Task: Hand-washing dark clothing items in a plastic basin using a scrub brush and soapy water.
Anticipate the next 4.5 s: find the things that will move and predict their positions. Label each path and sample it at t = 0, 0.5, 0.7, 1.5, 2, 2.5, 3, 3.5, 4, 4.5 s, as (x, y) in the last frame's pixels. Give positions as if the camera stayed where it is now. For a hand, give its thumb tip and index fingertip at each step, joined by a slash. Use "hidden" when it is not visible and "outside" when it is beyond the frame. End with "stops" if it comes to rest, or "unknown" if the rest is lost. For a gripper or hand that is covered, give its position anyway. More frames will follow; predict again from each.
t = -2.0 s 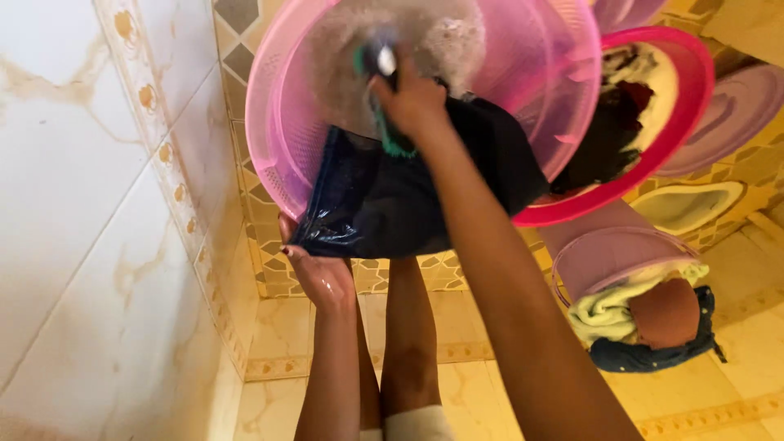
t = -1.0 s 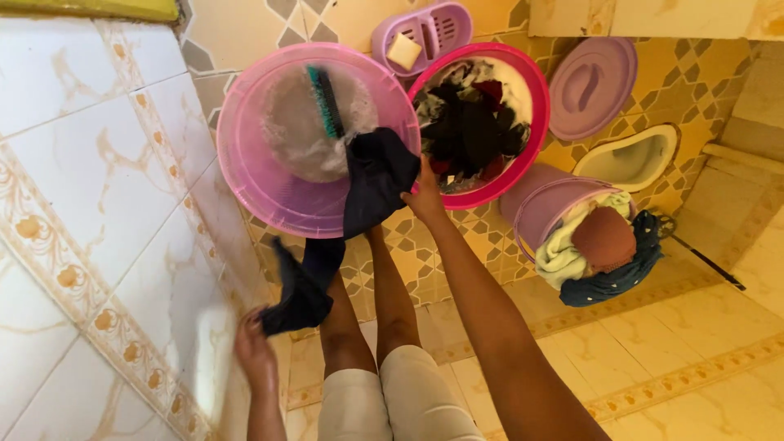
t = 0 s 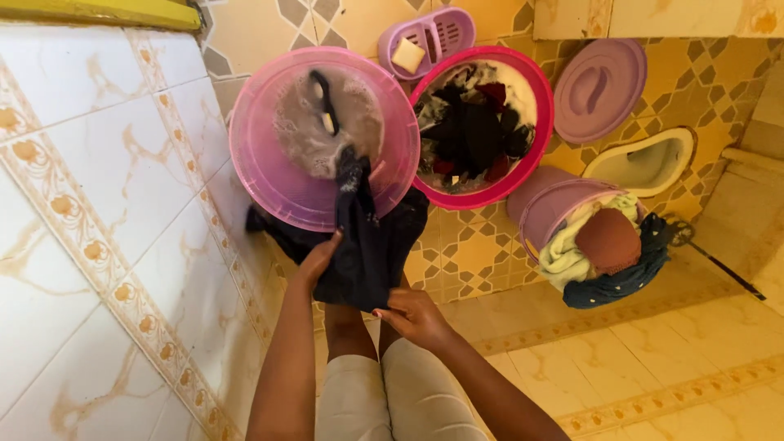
dark navy garment: (359, 245) (337, 237) (336, 229) (312, 196) (335, 185) (341, 232) (338, 234) (321, 200) (333, 193) (315, 190)
left hand: (337, 231)/(341, 241) (296, 256)/(299, 269) (281, 270)/(287, 285) (264, 209)/(257, 203) (301, 200)/(287, 190) (301, 261)/(305, 264) (273, 272)/(281, 276) (279, 219)/(270, 237) (287, 246)/(282, 239) (311, 236)/(265, 246)
right hand: (378, 314)/(398, 315) (375, 255)/(375, 257) (385, 263)/(384, 266) (366, 217)/(364, 191) (391, 236)/(388, 233) (385, 275)/(394, 281) (400, 283)/(398, 284) (385, 214)/(383, 213) (383, 243)/(386, 242) (324, 230)/(321, 202)

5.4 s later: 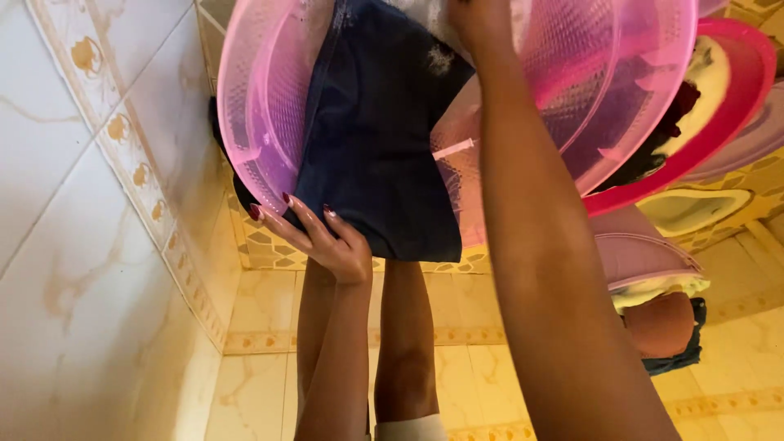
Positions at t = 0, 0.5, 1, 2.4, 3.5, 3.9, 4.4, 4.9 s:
dark navy garment: (377, 141) (373, 164) (368, 178) (385, 149) (355, 160) (348, 182) (352, 184) (366, 180)
scrub brush with green bristles: (464, 135) (389, 335) (359, 79) (446, 210) (380, 232) (410, 198) (380, 195) (425, 170)
left hand: (324, 210)/(291, 194) (322, 219)/(286, 206) (310, 227)/(257, 214) (346, 158)/(327, 131) (340, 221)/(367, 199) (327, 240)/(267, 223) (315, 218)/(277, 196) (323, 237)/(297, 244)

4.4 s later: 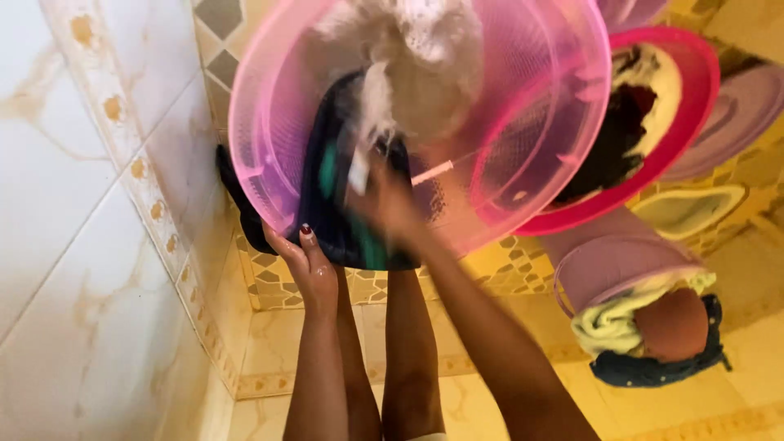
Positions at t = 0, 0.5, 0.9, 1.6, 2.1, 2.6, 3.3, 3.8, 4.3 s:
dark navy garment: (337, 190) (350, 184) (333, 188) (322, 177) (349, 194) (331, 209) (328, 200) (331, 186) (326, 200)
scrub brush with green bristles: (355, 190) (400, 167) (391, 323) (369, 216) (328, 178) (383, 238) (401, 148) (378, 109) (373, 130)
left hand: (304, 226)/(267, 208) (312, 242)/(288, 251) (266, 279)/(260, 256) (335, 246)/(325, 236) (299, 230)/(262, 202) (283, 284)/(267, 273) (310, 251)/(308, 229) (310, 246)/(305, 224) (312, 245)/(306, 227)
right hand: (345, 188)/(354, 140) (383, 159)/(392, 119) (375, 321)/(377, 258) (360, 208)/(363, 162) (318, 177)/(333, 131) (368, 233)/(368, 188) (369, 153)/(389, 112) (371, 117)/(387, 97) (384, 151)/(400, 104)

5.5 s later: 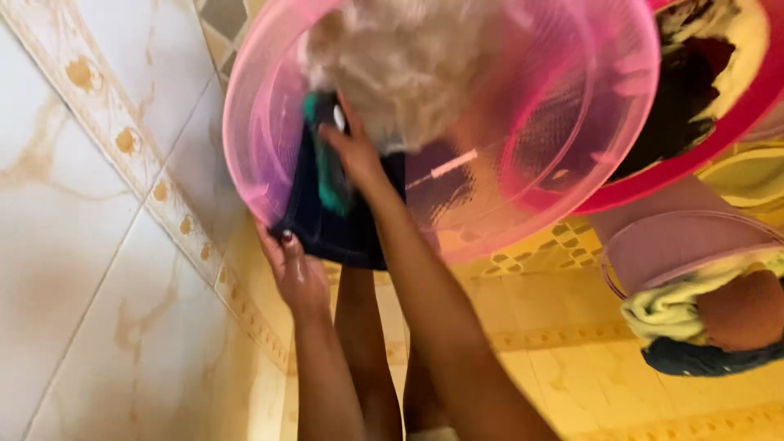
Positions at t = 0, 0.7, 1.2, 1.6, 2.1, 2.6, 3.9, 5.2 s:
dark navy garment: (343, 214) (330, 190) (310, 213) (300, 217) (304, 220) (317, 219) (317, 229) (310, 222)
scrub brush with green bristles: (331, 145) (365, 249) (378, 328) (299, 131) (301, 127) (343, 101) (334, 141) (327, 360)
left hand: (286, 240)/(260, 213) (281, 247)/(260, 231) (241, 312)/(218, 303) (232, 209)/(242, 207) (239, 214)/(240, 201) (254, 214)/(239, 206) (267, 231)/(245, 214) (321, 247)/(292, 232)
right hand: (322, 134)/(336, 107) (353, 253)/(354, 194) (365, 337)/(358, 266) (291, 106)/(314, 82) (293, 101)/(323, 79) (339, 135)/(341, 106) (320, 117)/(342, 106) (334, 401)/(336, 319)

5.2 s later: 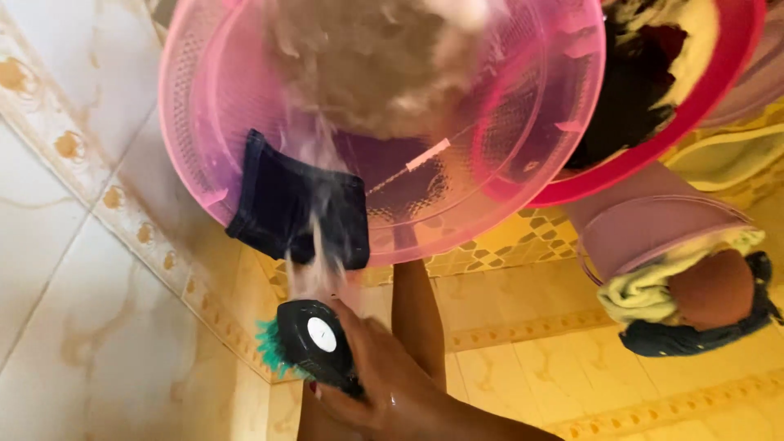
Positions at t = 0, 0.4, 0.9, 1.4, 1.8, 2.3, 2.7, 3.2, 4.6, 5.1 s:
dark navy garment: (298, 206) (307, 201) (313, 203) (309, 202) (294, 192) (307, 191) (282, 209) (286, 210) (299, 222) (330, 221)
scrub brush with green bristles: (312, 345) (357, 187) (361, 64) (363, 152) (338, 171) (352, 160) (318, 202) (336, 208) (370, 51) (271, 233)
left hand: (309, 232)/(279, 216) (320, 220)/(325, 203) (308, 222)/(317, 203) (299, 221)/(313, 198) (310, 211)/(323, 192) (307, 218)/(317, 198) (300, 222)/(316, 197) (303, 223)/(320, 201) (237, 227)/(190, 216) (233, 232)/(169, 214)
right hand: (318, 388)/(323, 304) (333, 156)/(361, 158) (361, 115)/(384, 56) (375, 169)/(380, 119) (325, 166)/(341, 119) (339, 157)/(354, 116) (301, 191)/(317, 141) (325, 181)/(341, 134) (350, 77)/(370, 41) (256, 208)/(275, 161)

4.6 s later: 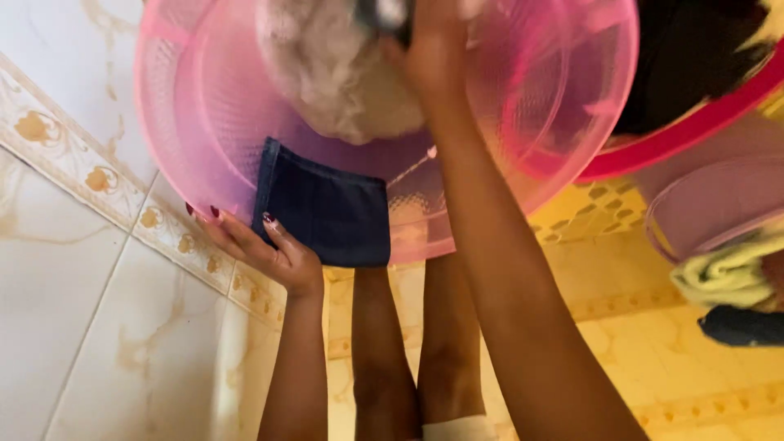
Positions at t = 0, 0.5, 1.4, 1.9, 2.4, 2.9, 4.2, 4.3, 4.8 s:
dark navy garment: (325, 211) (357, 207) (328, 209) (303, 242) (328, 228) (312, 231) outside outside hidden
scrub brush with green bristles: (387, 15) (293, 224) (386, 100) (366, 170) (339, 116) outside hidden hidden hidden
left hand: (263, 219)/(215, 212) (257, 225)/(196, 210) (268, 221)/(202, 205) (271, 274)/(237, 265) (284, 225)/(264, 208) (276, 248)/(256, 246) unknown
right hand: (369, 49)/(389, 4) (279, 198)/(297, 148) (363, 72)/(387, 40) (348, 179)/(357, 110) (325, 105)/(352, 91) (355, 222)/(354, 215) unknown

